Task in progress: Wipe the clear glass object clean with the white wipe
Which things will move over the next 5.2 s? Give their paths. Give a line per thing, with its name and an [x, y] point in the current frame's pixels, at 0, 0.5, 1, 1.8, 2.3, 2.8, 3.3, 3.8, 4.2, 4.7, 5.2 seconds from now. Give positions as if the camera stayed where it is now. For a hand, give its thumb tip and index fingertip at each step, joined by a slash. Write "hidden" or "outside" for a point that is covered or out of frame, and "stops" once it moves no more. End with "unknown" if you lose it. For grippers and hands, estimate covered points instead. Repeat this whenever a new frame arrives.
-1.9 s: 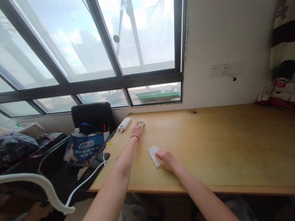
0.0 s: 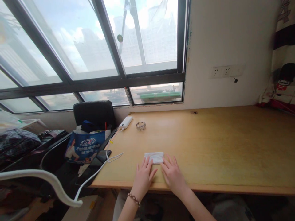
white wipe: [154, 158] [136, 150] [133, 150] stops
left hand: [154, 169]/[153, 160] [134, 157]/[135, 154] [144, 153]/[146, 147] [181, 139]/[183, 140] [175, 136]/[181, 141] [174, 138]/[177, 142] stops

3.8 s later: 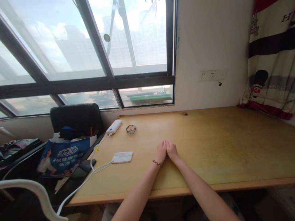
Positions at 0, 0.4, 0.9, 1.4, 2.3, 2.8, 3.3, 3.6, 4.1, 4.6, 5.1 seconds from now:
white wipe: [122, 157] [122, 157] [122, 157] [122, 157] [162, 141] [165, 138] [166, 143] stops
left hand: [166, 141]/[168, 146] [166, 141]/[168, 146] [166, 141]/[168, 146] [165, 141]/[168, 145] [165, 145]/[166, 142] [163, 140]/[164, 141] [164, 140]/[164, 140] [163, 140]/[164, 140] [163, 140]/[163, 140] [168, 141]/[170, 141] [161, 138]/[163, 140]
right hand: [167, 142]/[166, 146] [167, 142]/[166, 146] [167, 142]/[165, 146] [167, 142]/[165, 146] [170, 141]/[167, 144] [172, 139]/[170, 140] [171, 139]/[169, 139] [170, 139]/[169, 138] [169, 140]/[168, 138] [169, 140]/[168, 139] [174, 138]/[173, 138]

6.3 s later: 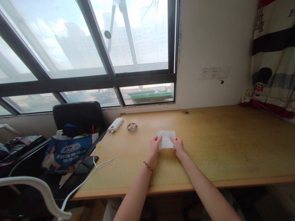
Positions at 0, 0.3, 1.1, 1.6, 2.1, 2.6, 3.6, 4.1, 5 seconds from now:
white wipe: [166, 139] [169, 138] [168, 139] [169, 135] [169, 140] [167, 139] [169, 141] [169, 144] [167, 150]
clear faceted glass dish: [132, 127] [132, 127] [134, 128] [160, 130] [164, 137] [158, 135] [165, 139] stops
left hand: [163, 137]/[163, 138] [150, 131]/[151, 131] [135, 131]/[134, 129] [160, 137]/[161, 135] [167, 143]/[160, 133] [164, 140]/[156, 131] [168, 148]/[164, 134] [163, 140]/[164, 135] unknown
right hand: [171, 137]/[170, 138] [173, 136]/[173, 136] [172, 136]/[171, 138] [173, 134]/[170, 131] [171, 135]/[169, 132] [172, 135]/[166, 134] [169, 137]/[168, 141] [168, 137]/[167, 139] [168, 139]/[168, 142]

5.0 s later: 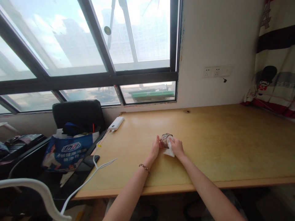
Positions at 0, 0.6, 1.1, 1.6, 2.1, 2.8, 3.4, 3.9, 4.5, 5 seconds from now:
white wipe: [169, 149] [170, 146] [170, 148] [169, 148] [169, 150] [172, 145] [173, 141] [168, 139] [165, 144] [165, 138]
clear faceted glass dish: [167, 140] [167, 138] [165, 139] [167, 139] [165, 143] [166, 147] [164, 137] [163, 137] [161, 137] [163, 140]
right hand: [170, 138]/[169, 142] [172, 136]/[171, 142] [170, 138]/[171, 143] [171, 137]/[171, 144] [169, 139]/[169, 143] [170, 136]/[168, 141] [173, 135]/[174, 132] [171, 141]/[167, 138] [166, 142]/[161, 142] [162, 146]/[161, 138]

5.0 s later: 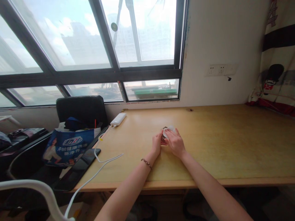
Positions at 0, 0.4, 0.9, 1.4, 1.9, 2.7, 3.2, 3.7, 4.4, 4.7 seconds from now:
white wipe: [169, 132] [170, 131] [170, 139] [171, 136] [167, 137] [175, 141] [169, 134] [172, 136] [170, 135] [168, 133]
clear faceted glass dish: [166, 134] [167, 134] [167, 130] [170, 132] [170, 132] [173, 132] [174, 134] [174, 133] stops
left hand: [163, 132]/[166, 136] [162, 132]/[166, 135] [170, 138]/[167, 132] [168, 134]/[171, 132] [163, 132]/[167, 131] [177, 143]/[177, 137] [170, 138]/[172, 137] [177, 142]/[179, 137] [175, 143]/[177, 136] [173, 138]/[173, 136]
right hand: [166, 139]/[164, 132] [167, 139]/[163, 132] [175, 131]/[169, 135] [174, 131]/[171, 130] [175, 129]/[168, 130] [178, 130]/[175, 130] [178, 130]/[176, 129] [178, 130]/[176, 129] [177, 130]/[174, 129] [181, 128]/[175, 128]

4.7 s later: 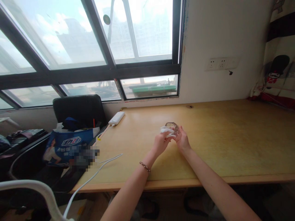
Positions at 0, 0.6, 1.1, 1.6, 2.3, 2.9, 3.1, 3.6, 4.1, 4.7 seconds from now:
white wipe: [166, 131] [167, 135] [161, 129] [165, 128] [167, 129] [162, 128] [165, 128] [170, 130] [173, 132] [170, 131]
clear faceted glass dish: [172, 130] [172, 131] [174, 129] [176, 129] [169, 141] [172, 134] [172, 135] [181, 130] [179, 130] [178, 132]
left hand: [172, 137]/[172, 134] [164, 129]/[166, 132] [161, 130]/[163, 130] [168, 134]/[170, 137] [169, 134]/[171, 131] [166, 132]/[168, 128] [166, 135]/[170, 131] [169, 139]/[175, 131] [169, 141]/[176, 138] [169, 140]/[174, 141]
right hand: [180, 126]/[174, 126] [178, 126]/[174, 127] [180, 127]/[179, 130] [182, 126]/[180, 129] [171, 134]/[168, 134] [176, 131]/[176, 132] [176, 131]/[176, 132] [185, 127]/[187, 132] [183, 129]/[186, 132] [181, 128]/[182, 132]

